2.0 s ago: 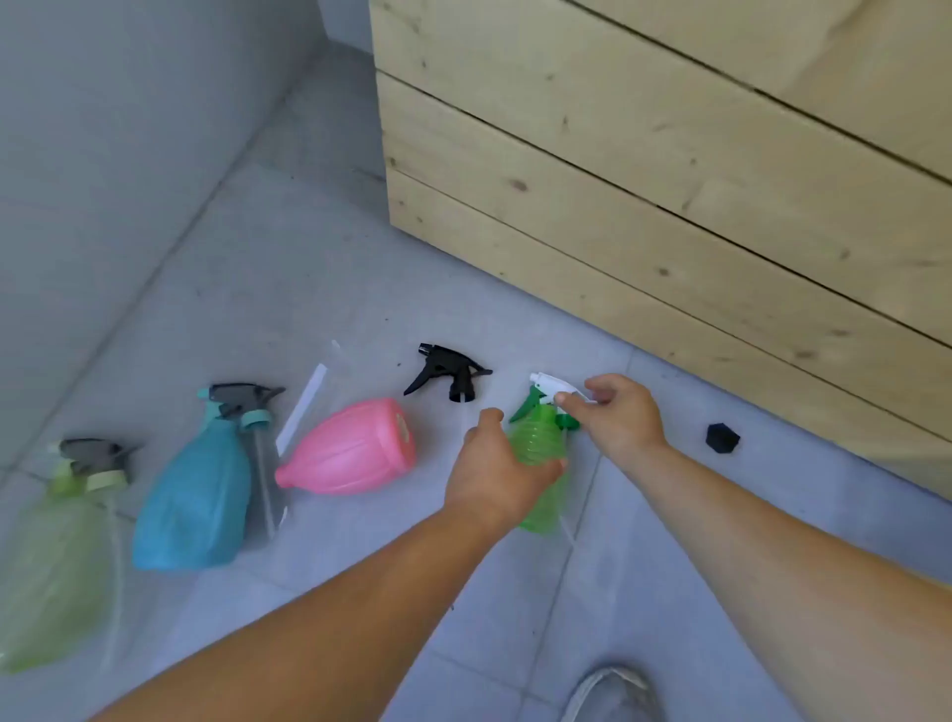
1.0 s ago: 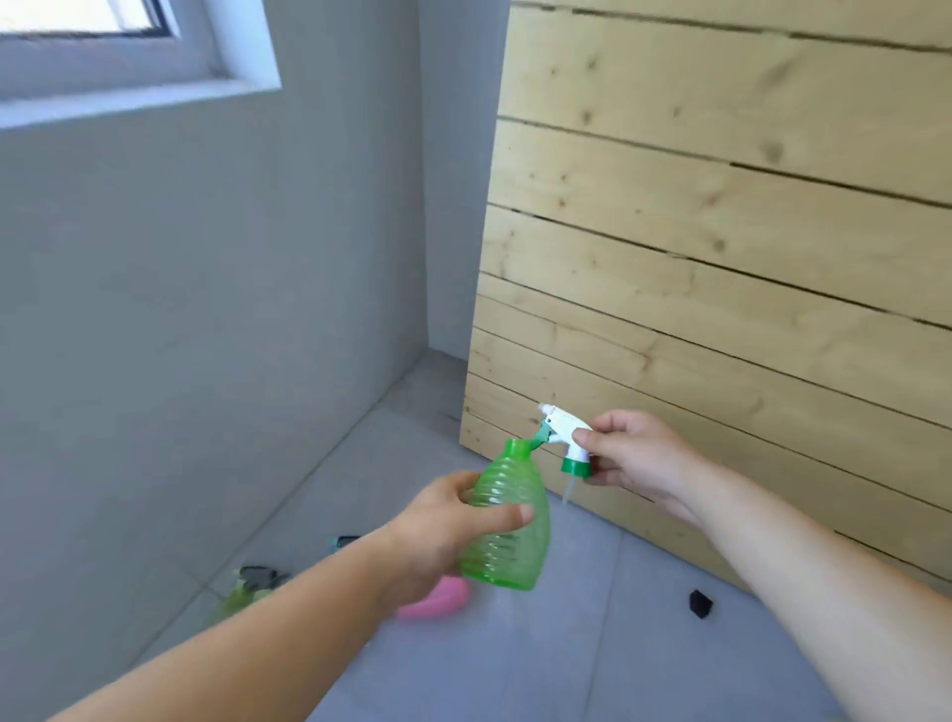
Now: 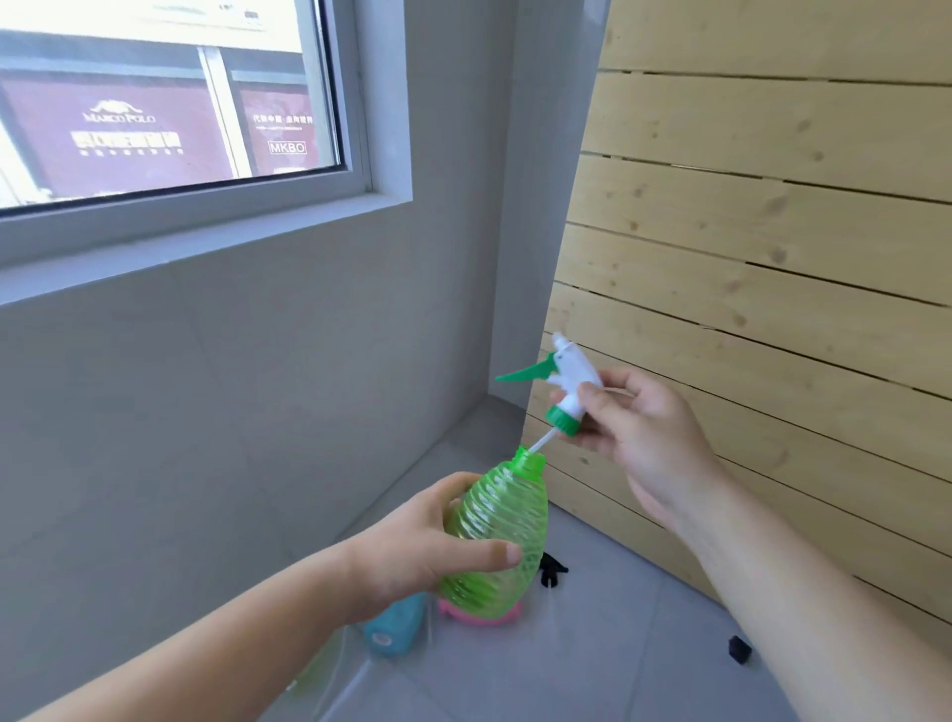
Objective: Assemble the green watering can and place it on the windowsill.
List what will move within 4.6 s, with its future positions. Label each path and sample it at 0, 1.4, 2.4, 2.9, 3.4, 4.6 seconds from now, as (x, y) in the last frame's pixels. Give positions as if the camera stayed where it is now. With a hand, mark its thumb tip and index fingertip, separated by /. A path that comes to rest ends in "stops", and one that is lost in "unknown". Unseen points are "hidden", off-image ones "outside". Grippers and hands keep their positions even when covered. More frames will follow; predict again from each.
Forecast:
green ribbed bottle: (498, 536) (489, 541) (496, 536) (502, 511) (507, 509) (354, 206)
white and green spray head: (571, 377) (544, 407) (541, 401) (547, 385) (537, 370) (347, 99)
left hand: (513, 557)/(507, 499) (510, 543)/(519, 508) (515, 534)/(520, 501) (515, 494)/(514, 478) (526, 500)/(522, 490) (339, 179)/(332, 193)
right hand: (583, 386)/(580, 385) (518, 446)/(514, 425) (531, 442)/(516, 425) (541, 422)/(530, 415) (540, 411)/(522, 414) (350, 206)/(364, 194)

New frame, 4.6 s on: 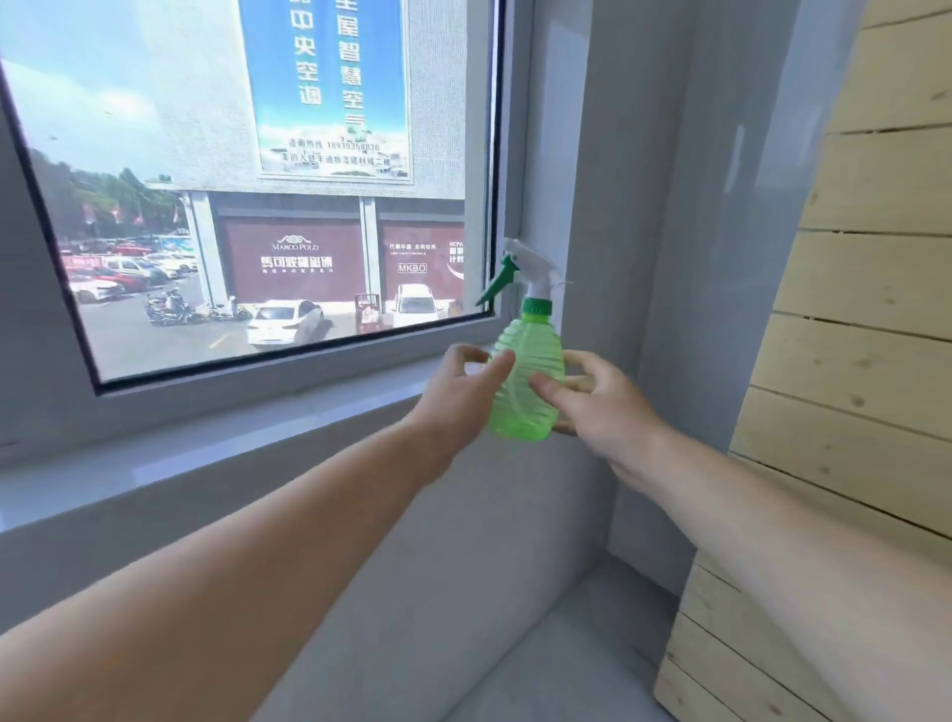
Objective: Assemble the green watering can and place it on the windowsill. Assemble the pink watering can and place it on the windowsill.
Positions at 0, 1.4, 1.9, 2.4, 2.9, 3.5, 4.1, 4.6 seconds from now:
green ribbed bottle: (525, 378) (487, 320) stops
white and green spray head: (527, 269) (480, 256) stops
left hand: (516, 352)/(501, 362) (510, 350)/(483, 334) (659, 671)/(631, 653) outside outside outside outside outside
right hand: (524, 381)/(535, 364) (551, 358)/(563, 350) (752, 689)/(750, 688) outside outside outside outside outside

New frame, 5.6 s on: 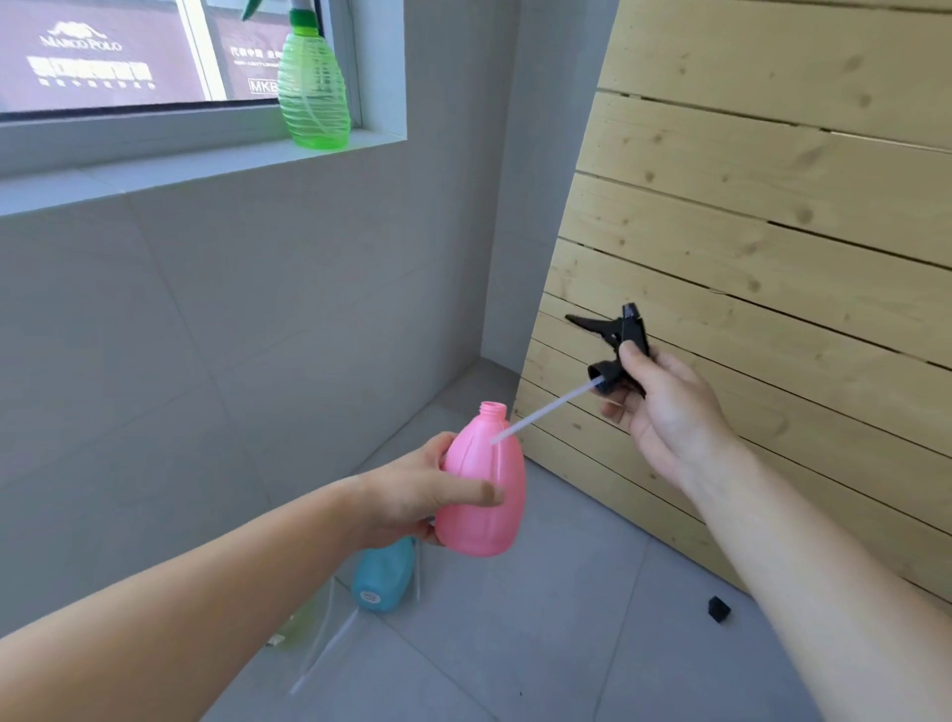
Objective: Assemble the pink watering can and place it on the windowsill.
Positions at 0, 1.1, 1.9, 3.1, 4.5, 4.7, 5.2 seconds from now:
pink bottle: (483, 484) (507, 512) (501, 510) (537, 505) (537, 486) (530, 489) (529, 481)
black spray head: (623, 342) (544, 384) (543, 386) (544, 367) (546, 350) (536, 350) (537, 347)
left hand: (500, 498)/(491, 452) (530, 530)/(517, 471) (532, 526)/(522, 477) (532, 479)/(549, 483) (538, 469)/(553, 477) (549, 481)/(553, 462) (550, 464)/(552, 453)
right hand: (620, 346)/(612, 354) (556, 397)/(536, 387) (544, 441)/(528, 396) (551, 413)/(534, 378) (557, 385)/(535, 380) (553, 385)/(526, 388) (546, 374)/(527, 386)

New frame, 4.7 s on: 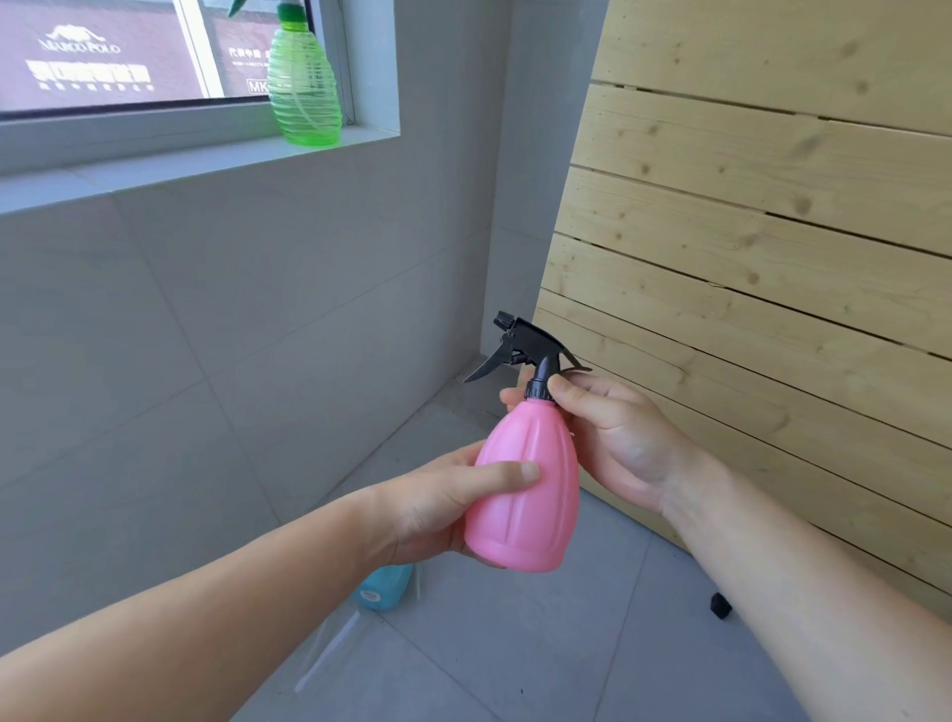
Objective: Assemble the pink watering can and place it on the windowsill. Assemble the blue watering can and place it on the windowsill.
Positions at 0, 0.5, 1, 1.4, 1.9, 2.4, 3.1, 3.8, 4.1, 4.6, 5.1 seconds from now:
pink bottle: (525, 487) (524, 478) (522, 480) (482, 413) (334, 203) (205, 85) (213, 92) stops
black spray head: (530, 345) (530, 342) (532, 334) (464, 273) (263, 31) outside outside stops
blue bottle: (384, 587) (384, 587) (384, 587) (384, 587) (384, 587) (384, 587) (384, 587) (384, 587) (384, 587) (384, 587) (397, 571)
left hand: (543, 478)/(549, 459) (544, 461)/(547, 450) (540, 469)/(543, 455) (493, 387)/(497, 380) (293, 186)/(304, 172) (177, 63)/(172, 52) (197, 81)/(170, 64) (192, 95)/(159, 77) (332, 340)/(317, 346) (391, 531)/(363, 519) (415, 567)/(378, 560)
right hand: (548, 381)/(520, 384) (541, 370)/(522, 382) (545, 373)/(523, 381) (518, 369)/(496, 353) (320, 207)/(349, 137) (200, 71)/(228, 27) (211, 81)/(234, 50) (281, 141)/(296, 134) (385, 364)/(384, 368) (426, 516)/(428, 520) (407, 522)/(421, 522)

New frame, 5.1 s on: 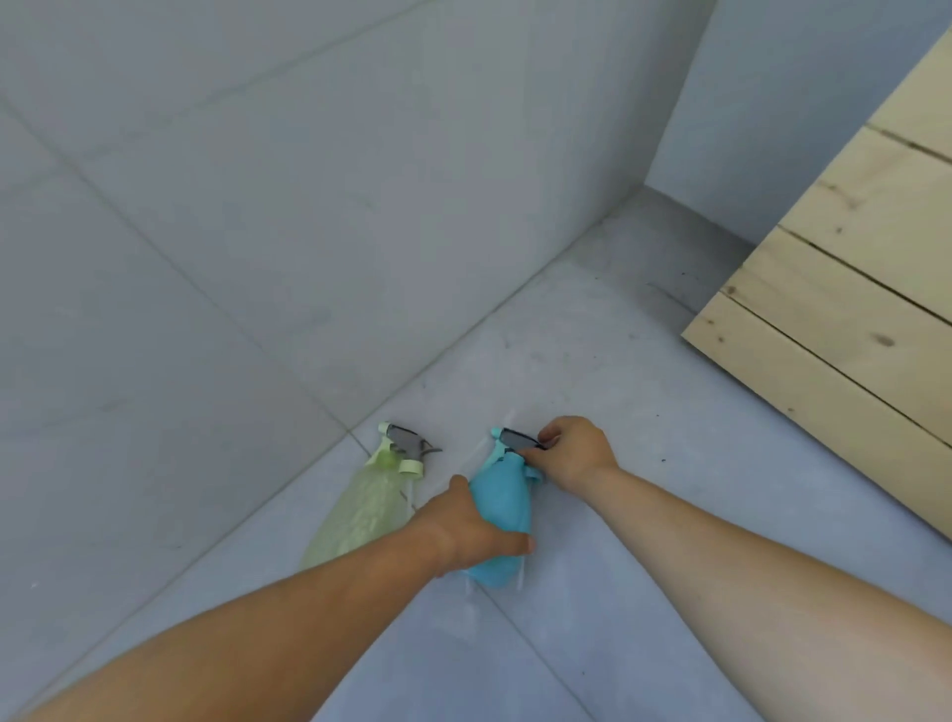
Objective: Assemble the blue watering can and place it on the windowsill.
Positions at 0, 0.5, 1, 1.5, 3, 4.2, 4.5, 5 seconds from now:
blue bottle: (500, 515) (510, 519) (623, 510) hidden hidden hidden hidden hidden
grey and blue spray head: (519, 445) (546, 450) (797, 276) hidden hidden hidden hidden hidden
left hand: (534, 542)/(475, 501) (546, 537)/(493, 495) (699, 597)/(591, 428) unknown
right hand: (521, 453)/(540, 452) (550, 456)/(560, 454) (890, 276)/(880, 307) unknown

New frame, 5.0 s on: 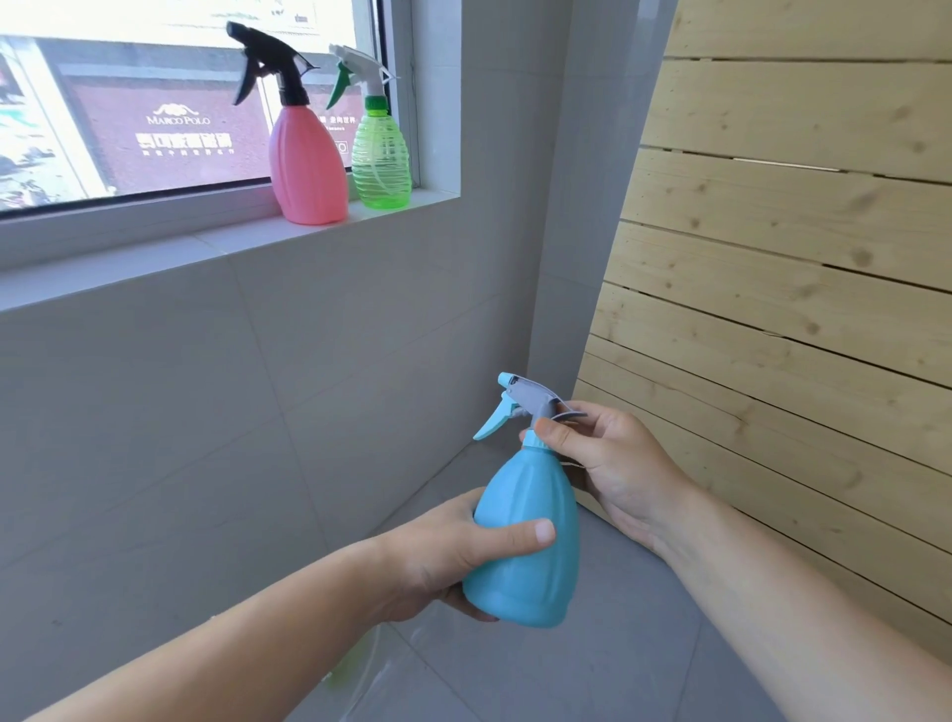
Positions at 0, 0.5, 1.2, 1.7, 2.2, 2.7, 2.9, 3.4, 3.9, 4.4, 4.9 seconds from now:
blue bottle: (525, 536) (537, 529) (540, 526) (536, 521) (483, 449) (364, 320) (267, 204) (184, 159) (194, 170) stops
grey and blue spray head: (533, 399) (535, 393) (541, 391) (538, 374) (460, 319) (320, 167) (201, 35) (118, 11) (135, 38) stops
left hand: (555, 525)/(555, 522) (546, 506)/(554, 505) (564, 514)/(558, 499) (556, 508)/(557, 490) (499, 429)/(490, 422) (351, 305)/(367, 282) (253, 193)/(267, 175) (176, 145)/(175, 132) (188, 167)/(177, 147) (189, 162)/(154, 141) (215, 226)/(200, 229)
right hand: (535, 425)/(525, 421) (537, 417)/(534, 422) (544, 414)/(532, 423) (549, 405)/(527, 409) (526, 431)/(515, 403) (382, 328)/(388, 277) (289, 214)/(301, 169) (205, 156)/(217, 114) (220, 174)/(227, 133) (220, 174)/(250, 138) (296, 263)/(307, 250)

